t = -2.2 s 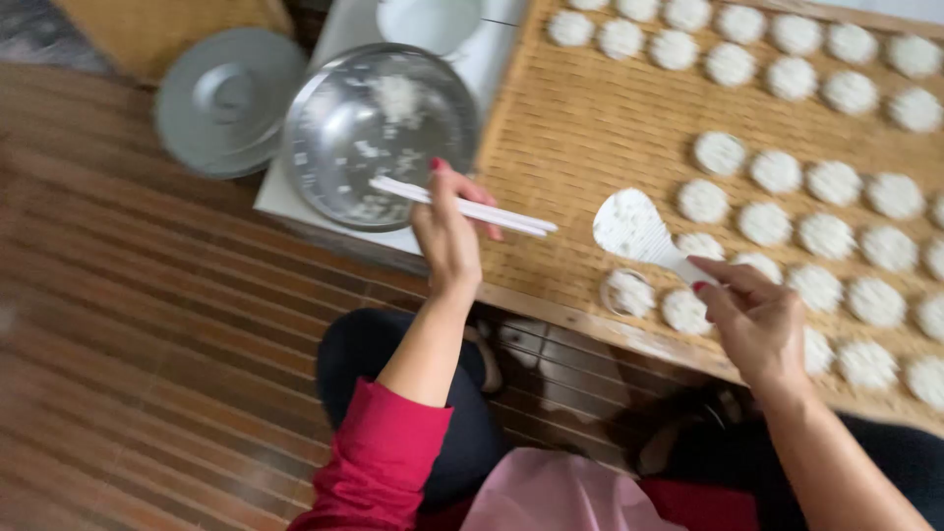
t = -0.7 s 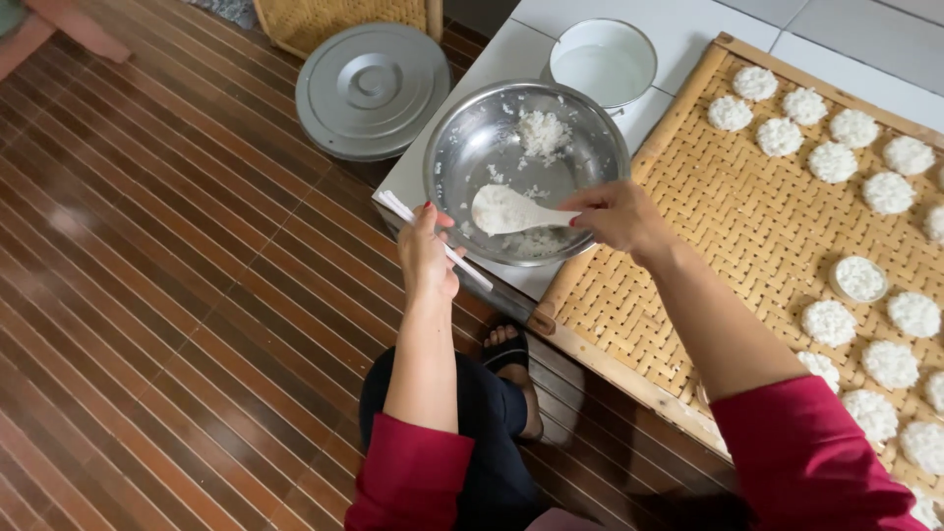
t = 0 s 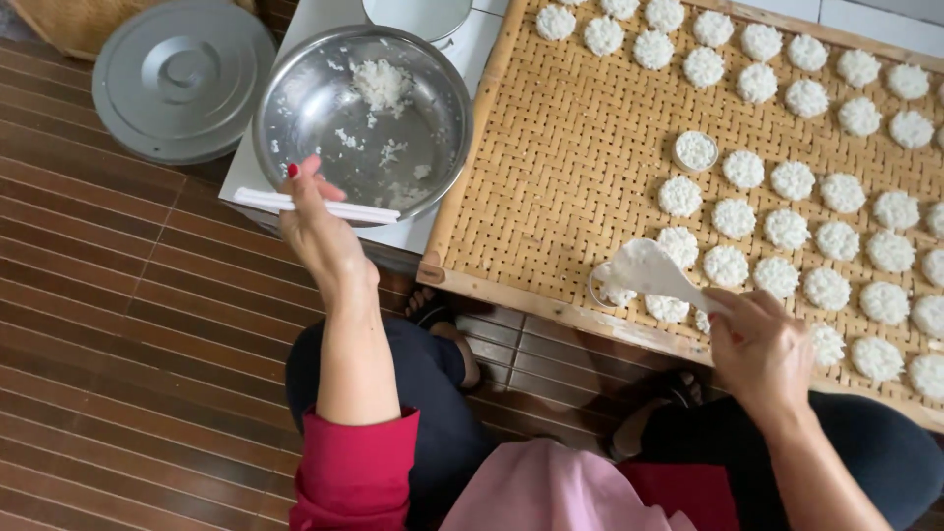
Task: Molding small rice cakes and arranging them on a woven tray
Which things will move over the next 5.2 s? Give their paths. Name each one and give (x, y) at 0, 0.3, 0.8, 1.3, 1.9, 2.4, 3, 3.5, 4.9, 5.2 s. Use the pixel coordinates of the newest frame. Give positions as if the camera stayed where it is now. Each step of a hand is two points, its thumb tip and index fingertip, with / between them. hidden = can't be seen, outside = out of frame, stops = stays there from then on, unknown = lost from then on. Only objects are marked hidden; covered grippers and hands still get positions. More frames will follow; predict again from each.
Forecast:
white rice paddle: (661, 276) (648, 285) (652, 295) (620, 218) (411, 168) (413, 193) stops
white chopstick: (317, 209) (349, 204) (348, 206) (335, 205) (331, 199) (526, 234) (705, 317) (571, 278) (589, 302) (589, 299)
white chopstick: (319, 202) (351, 197) (351, 199) (333, 196) (330, 188) (535, 232) (764, 345) (713, 343) (700, 354) (695, 360)
left hand: (298, 180)/(338, 194) (325, 170)/(361, 169) (328, 178)/(369, 200) (267, 198)/(345, 187) (250, 183)/(327, 175) (484, 182)/(511, 220) (710, 345)/(726, 327) (590, 277)/(596, 284) (612, 299)/(608, 305) (605, 294)/(608, 295)
right hand: (727, 309)/(711, 286) (710, 319)/(696, 302) (715, 340)/(699, 322) (671, 272)/(670, 239) (442, 184)/(450, 180) (551, 268)/(549, 238) (730, 332)/(724, 353) (751, 345)/(720, 341) (723, 360)/(699, 354) (712, 367)/(691, 360)

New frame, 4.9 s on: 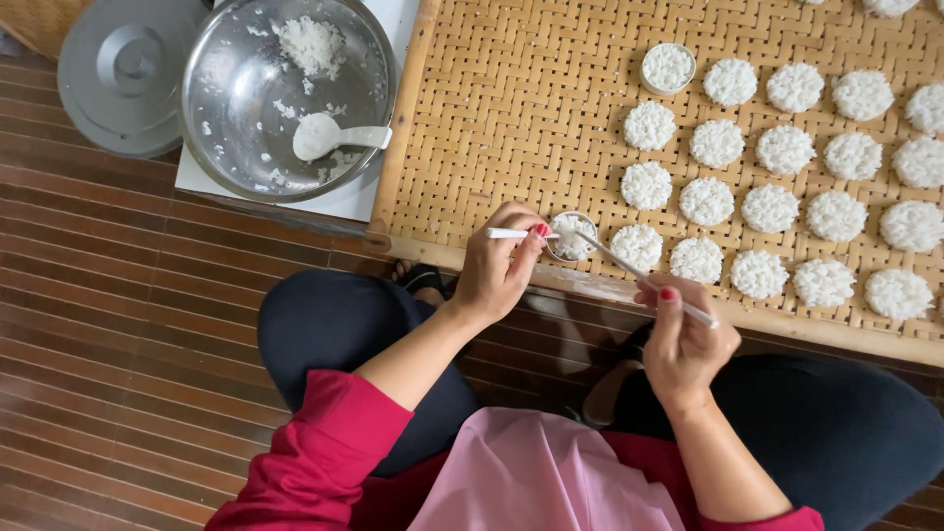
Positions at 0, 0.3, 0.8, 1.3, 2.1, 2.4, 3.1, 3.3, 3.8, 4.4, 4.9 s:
white chopstick: (522, 233) (522, 229) (520, 204) (490, 148) (520, 170) (529, 175) stops
white chopstick: (645, 279) (633, 285) (680, 243) (660, 189) (680, 213) (701, 214) (700, 220) (684, 222) (694, 221) (694, 228) (673, 228)
left hand: (544, 227)/(546, 234) (540, 222)/(544, 223) (538, 198)/(538, 195) (513, 152)/(519, 147) (537, 170)/(538, 164) (546, 176)/(546, 172) stops
right hand: (667, 283)/(646, 279) (649, 291)/(631, 286) (704, 237)/(692, 239) (700, 173)/(680, 179) (719, 194)/(703, 200) (738, 195)/(720, 202) (733, 201)/(725, 210) (709, 206)/(694, 215) (724, 201)/(714, 212) (728, 205)/(718, 214) (705, 211)/(693, 217)

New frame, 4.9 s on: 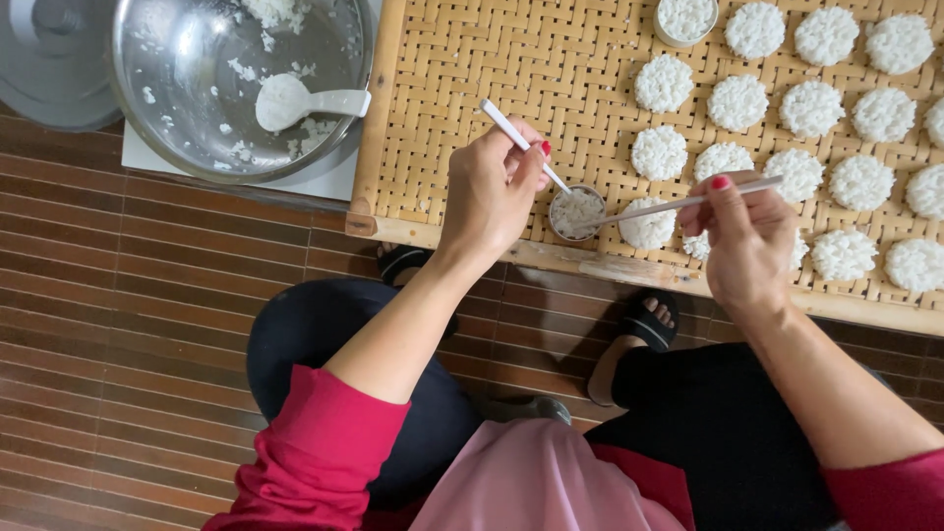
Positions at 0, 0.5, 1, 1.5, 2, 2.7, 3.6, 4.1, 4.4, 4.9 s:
white chopstick: (679, 204) (665, 206) (691, 193) (691, 186) (678, 184) (708, 180) (678, 186) (675, 185) (698, 188) (696, 185)
right hand: (715, 185)/(701, 191) (697, 187)/(686, 195) (725, 175)/(712, 184) (734, 168)/(717, 177) (717, 169)/(699, 175) (745, 160)/(734, 168) (709, 168)/(697, 175) (706, 169)/(695, 175) (732, 165)/(720, 177) (727, 167)/(717, 178)

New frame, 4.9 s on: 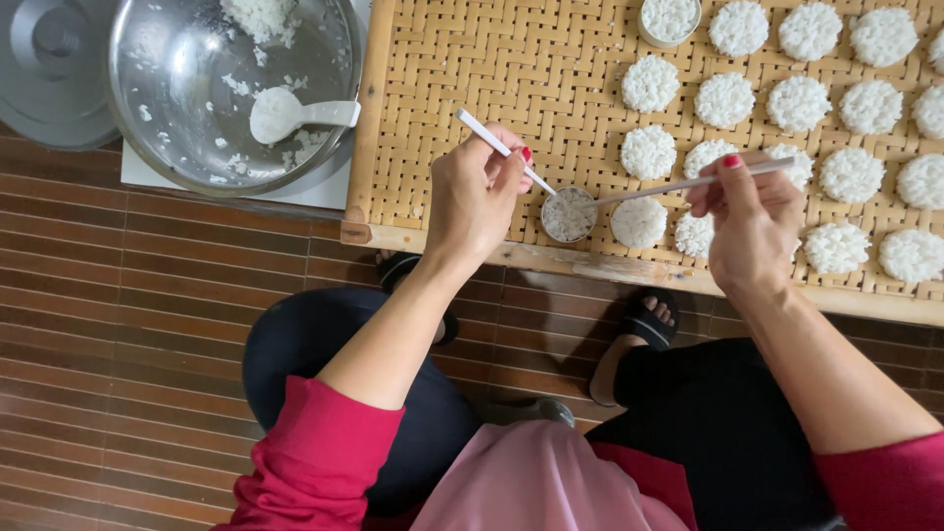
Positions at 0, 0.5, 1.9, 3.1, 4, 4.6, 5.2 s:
white chopstick: (690, 183) (688, 179) (659, 189) (682, 182) (685, 181) (690, 181) (675, 173)
right hand: (721, 163)/(710, 175) (720, 161)/(707, 171) (695, 156)/(672, 175) (714, 157)/(706, 167) (716, 156)/(711, 167) (722, 156)/(711, 167) (711, 153)/(698, 163)

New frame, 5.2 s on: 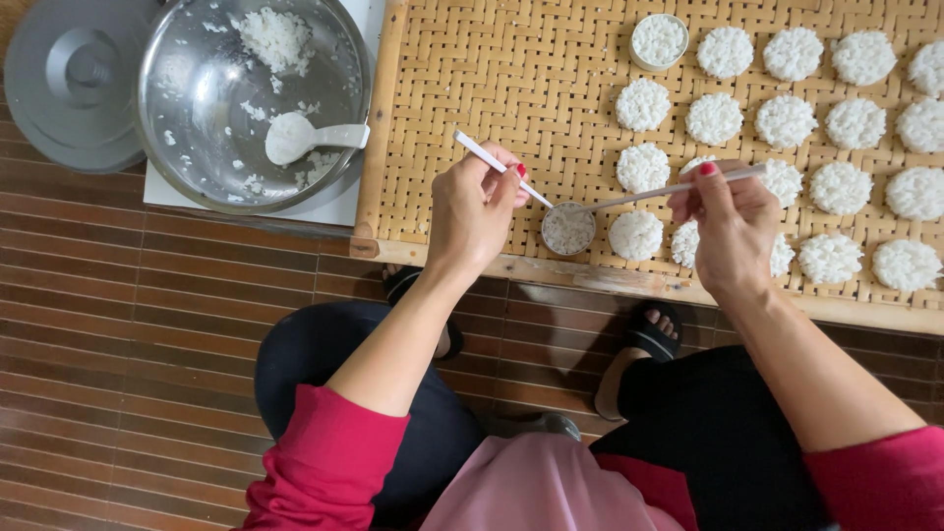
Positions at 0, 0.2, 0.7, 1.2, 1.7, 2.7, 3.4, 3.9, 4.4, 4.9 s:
white chopstick: (504, 170) (505, 171) (505, 169) (502, 169) (503, 170) (503, 170) (501, 168) (503, 165) (506, 162) (557, 200)
white chopstick: (667, 190) (679, 190) (645, 200) (665, 205) (661, 193) (644, 194) (655, 197) (666, 195) (682, 189) (599, 189)
left hand: (519, 174)/(522, 174) (518, 174)/(521, 174) (514, 171)/(522, 173) (518, 172)/(521, 172) (518, 174)/(522, 172) (510, 172)/(519, 173) (510, 171)/(519, 172) (510, 170)/(521, 170) (510, 160)/(521, 162) (557, 144)/(570, 165)
right hand: (699, 171)/(687, 180) (708, 171)/(695, 180) (681, 170)/(662, 189) (690, 179)/(683, 188) (691, 171)/(677, 181) (677, 168)/(660, 182) (687, 167)/(667, 184) (695, 164)/(676, 184) (715, 160)/(696, 178) (619, 230)/(603, 211)

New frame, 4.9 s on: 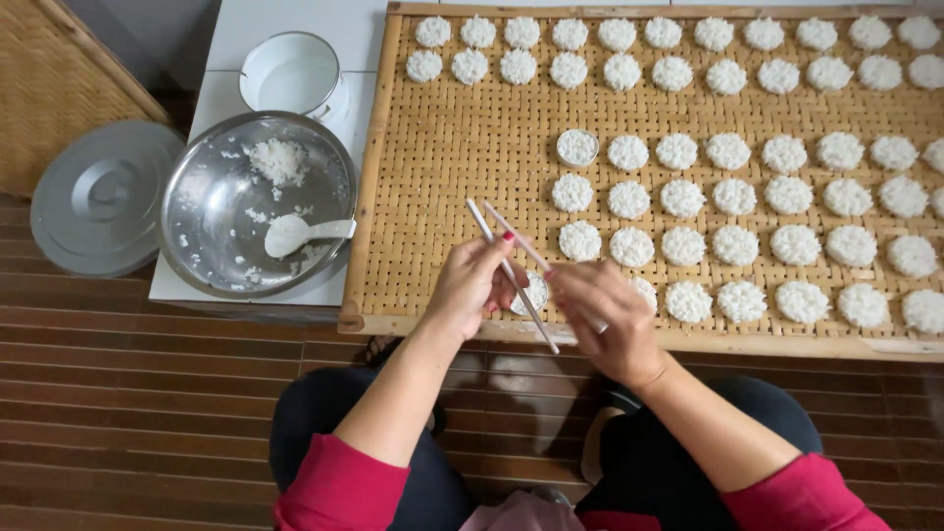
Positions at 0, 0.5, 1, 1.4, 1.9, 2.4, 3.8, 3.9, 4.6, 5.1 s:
white rice paddle: (305, 233) (305, 233) (305, 233) (305, 233) (305, 233) (305, 233) (276, 236) (295, 230) (239, 143) (270, 155)
white chopstick: (513, 276) (464, 228) (451, 208) (448, 211) (436, 210) (418, 215) (207, 292) (194, 304) (247, 306) (248, 303)
white chopstick: (543, 264) (479, 217) (466, 195) (462, 199) (449, 197) (429, 202) (218, 287) (203, 298) (249, 300) (250, 298)
small ring mold: (577, 148) (577, 148) (579, 144) (576, 147) (581, 142) hidden (511, 231) stops
steel mixing bowl: (258, 205) (258, 205) (258, 205) (258, 205) (258, 205) (258, 205) (258, 205) (258, 205) (284, 194) (291, 188)
left hand: (508, 232)/(521, 248) (450, 193)/(468, 203) (434, 173)/(454, 183) (431, 178)/(448, 187) (419, 177)/(436, 187) (398, 184)/(415, 192) (177, 250)/(211, 264) (148, 265)/(186, 274) (240, 276)/(235, 279) (241, 275)/(228, 276)
right hand: (563, 295)/(547, 280) (600, 152)/(608, 110) (567, 166)/(586, 110) (564, 162)/(587, 116) (579, 163)/(594, 114) (527, 246)/(531, 191) (324, 221)/(326, 216) (333, 229)/(336, 214) (300, 147)/(282, 142) (337, 143)/(315, 144)

